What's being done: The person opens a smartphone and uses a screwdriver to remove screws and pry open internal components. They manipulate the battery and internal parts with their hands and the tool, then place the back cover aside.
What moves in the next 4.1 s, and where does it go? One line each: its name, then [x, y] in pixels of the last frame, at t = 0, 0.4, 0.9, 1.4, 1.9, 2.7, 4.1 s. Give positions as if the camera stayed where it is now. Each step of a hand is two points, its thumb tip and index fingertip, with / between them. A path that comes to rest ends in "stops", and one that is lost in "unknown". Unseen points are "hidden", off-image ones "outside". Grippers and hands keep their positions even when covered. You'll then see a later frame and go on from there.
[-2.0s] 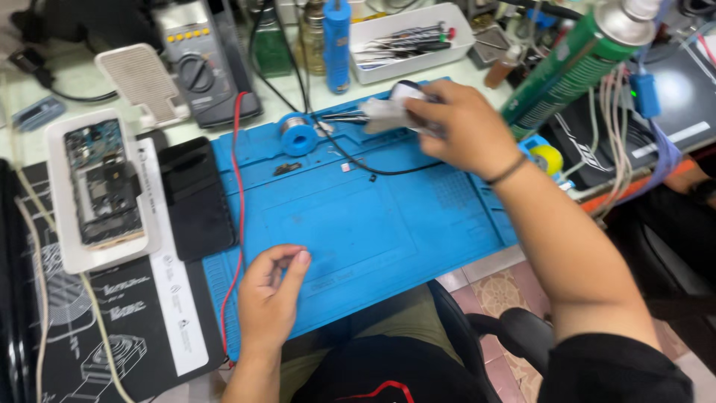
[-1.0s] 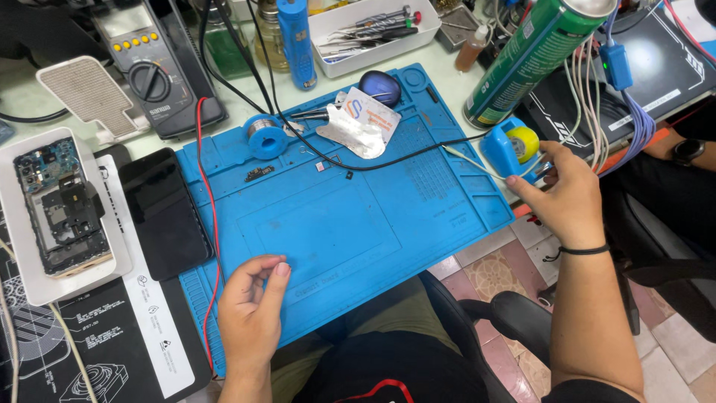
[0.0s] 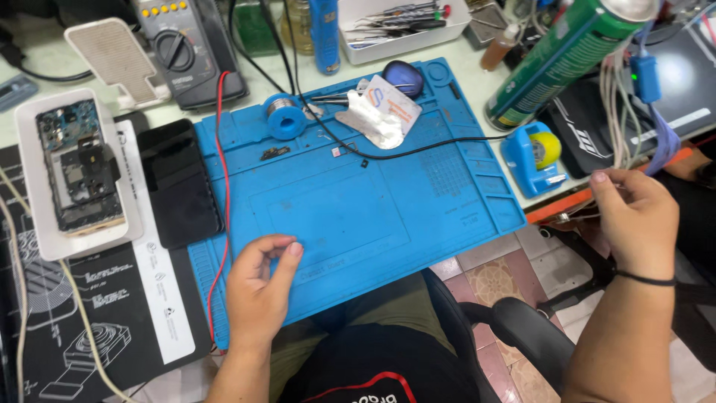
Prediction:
black smartphone body: [179, 184] [179, 184] [179, 184] [179, 184] [171, 184] [130, 196] [145, 184]
black phone back cover: hidden hidden hidden hidden hidden [143, 156] [161, 187]
white tray holding a disassembled phone: [78, 171] [78, 171] [78, 171] [78, 171] [78, 171] [40, 180] [7, 191]
left hand: [299, 250]/[293, 239] [295, 299]/[280, 288] [314, 268]/[300, 261] [320, 263]/[307, 254] [322, 267]/[310, 257] [134, 237]/outside [165, 247]/[131, 219]
right hand: [597, 179]/[601, 180] [433, 190]/[432, 178] [319, 200]/[313, 183] [189, 189]/[200, 170] [188, 194]/[210, 166] [126, 229]/[137, 139] [140, 232]/[174, 145]

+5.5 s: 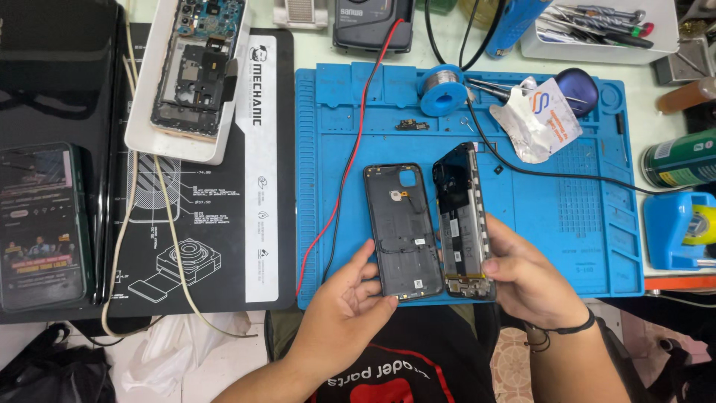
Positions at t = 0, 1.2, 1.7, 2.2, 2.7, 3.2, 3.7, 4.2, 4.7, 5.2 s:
crumpled white and silver packet: [537, 119] [537, 119] [537, 119] [532, 122] [586, 83] [650, 106] [666, 113] [666, 113] [652, 95] [656, 67]
dark blue rounded case: [575, 92] [575, 92] [575, 92] [575, 92] [575, 92] [575, 92] [568, 88] [656, 72] [651, 91] [651, 91]
left hand: [392, 302]/[372, 240] [375, 330]/[350, 269] [373, 284]/[350, 237] [364, 263]/[338, 235] [371, 273]/[348, 246] [371, 272]/[350, 245] stops
right hand: [484, 261]/[452, 213] [462, 256]/[477, 213] [577, 172]/[583, 158] [511, 132]/[531, 67] [565, 104]/[568, 49] [602, 95]/[644, 45] [547, 105]/[570, 92] [630, 82]/[674, 62] [580, 143]/[609, 104] [605, 97]/[602, 95]

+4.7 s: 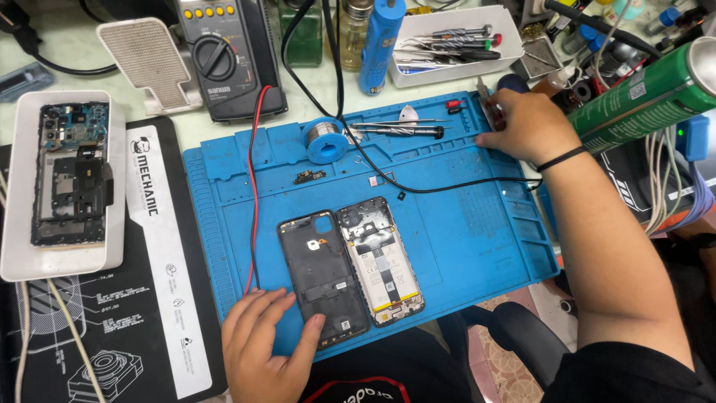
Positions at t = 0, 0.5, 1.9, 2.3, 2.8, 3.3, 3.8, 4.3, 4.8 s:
crumpled white and silver packet: [490, 109] [453, 103] [440, 114] stops
silver and black precision screwdriver: [403, 131] [403, 131] [418, 101] [408, 126] [389, 203] [394, 275] [451, 236] [452, 227] [390, 223]
left hand: [316, 321]/[290, 300] [317, 318]/[291, 301] outside/[306, 381] outside/[202, 383] [262, 393]/[249, 373] [359, 290]/[362, 280] [290, 167]/[272, 170] [247, 349]/[235, 284] [252, 307]/[238, 264]
right hand: [478, 144]/[492, 105] [477, 106]/[474, 104] [422, 108]/[433, 100] [414, 138]/[430, 126] [401, 205]/[413, 194] [400, 284]/[401, 269] [450, 245]/[462, 231] [466, 240]/[461, 218] [417, 229]/[403, 218]

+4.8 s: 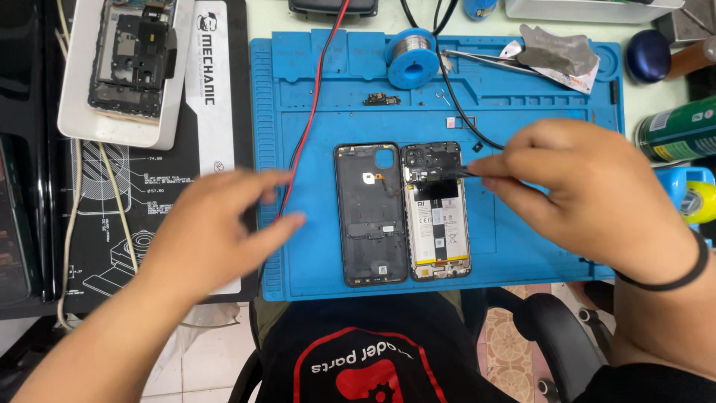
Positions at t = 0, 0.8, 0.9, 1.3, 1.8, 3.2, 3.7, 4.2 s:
silver and black precision screwdriver: [472, 170] [462, 150] [462, 150] [441, 153] [426, 153] [458, 171] stops
left hand: [294, 227]/[288, 181] [332, 126]/[314, 103] [332, 125]/[314, 103] [333, 127]/[315, 107] [334, 128]/[316, 106] [378, 203]/[369, 194] [382, 205]/[372, 183] [377, 194]/[367, 190]
right hand: [491, 188]/[479, 171] [460, 161]/[464, 147] [457, 163]/[464, 147] [445, 154]/[460, 147] [431, 161]/[417, 132] [462, 180]/[470, 161] [461, 181]/[463, 167] [457, 178]/[463, 165]

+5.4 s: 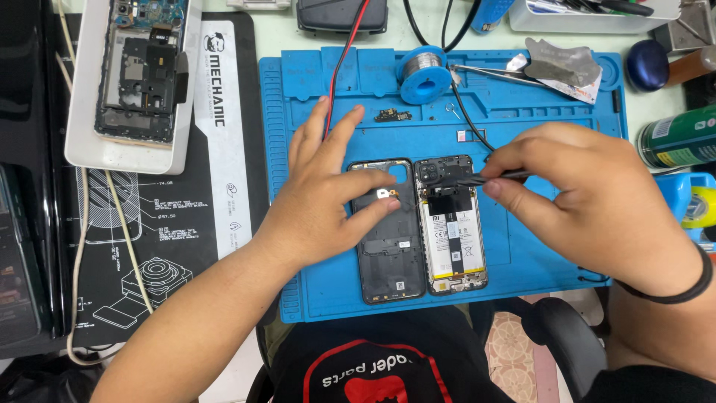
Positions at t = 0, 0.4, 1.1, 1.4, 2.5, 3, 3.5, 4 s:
silver and black precision screwdriver: [481, 178] [493, 183] [454, 186] [447, 195] [498, 195] [514, 193] [476, 190] [482, 186]
left hand: [393, 208]/[389, 189] [390, 209]/[382, 195] [385, 209]/[376, 190] [382, 210]/[372, 188] [393, 227]/[386, 197] [390, 237]/[368, 220] [390, 217]/[379, 189] [386, 209]/[378, 191]
right hand: [493, 193]/[494, 173] [507, 186]/[516, 173] [469, 192]/[482, 180] [465, 201]/[476, 169] [510, 203]/[528, 187] [529, 193]/[547, 186] [484, 190]/[515, 183] [497, 193]/[494, 162]

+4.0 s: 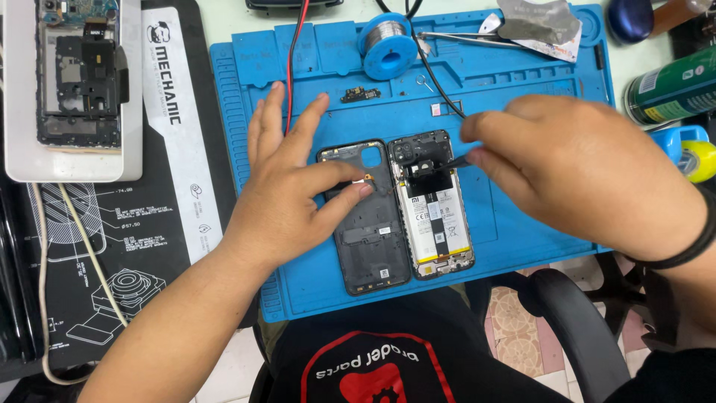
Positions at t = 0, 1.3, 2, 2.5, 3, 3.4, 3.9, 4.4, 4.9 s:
silver and black precision screwdriver: [461, 161] [506, 158] [489, 154] [476, 156] [486, 159] [448, 202] [451, 185] [467, 143] [439, 142]
left hand: [365, 194]/[354, 177] [377, 222]/[358, 194] [375, 222]/[354, 194] [373, 220]/[356, 186] [372, 226]/[358, 184] [377, 223]/[373, 198] [376, 218]/[365, 208] [381, 233]/[358, 193] [378, 228]/[359, 184]
right hand: [477, 167]/[472, 135] [516, 159]/[529, 148] [500, 162]/[501, 147] [493, 154]/[492, 119] [500, 179]/[485, 151] [466, 213]/[466, 194] [463, 194]/[467, 177] [475, 141]/[480, 131] [453, 142]/[450, 116]

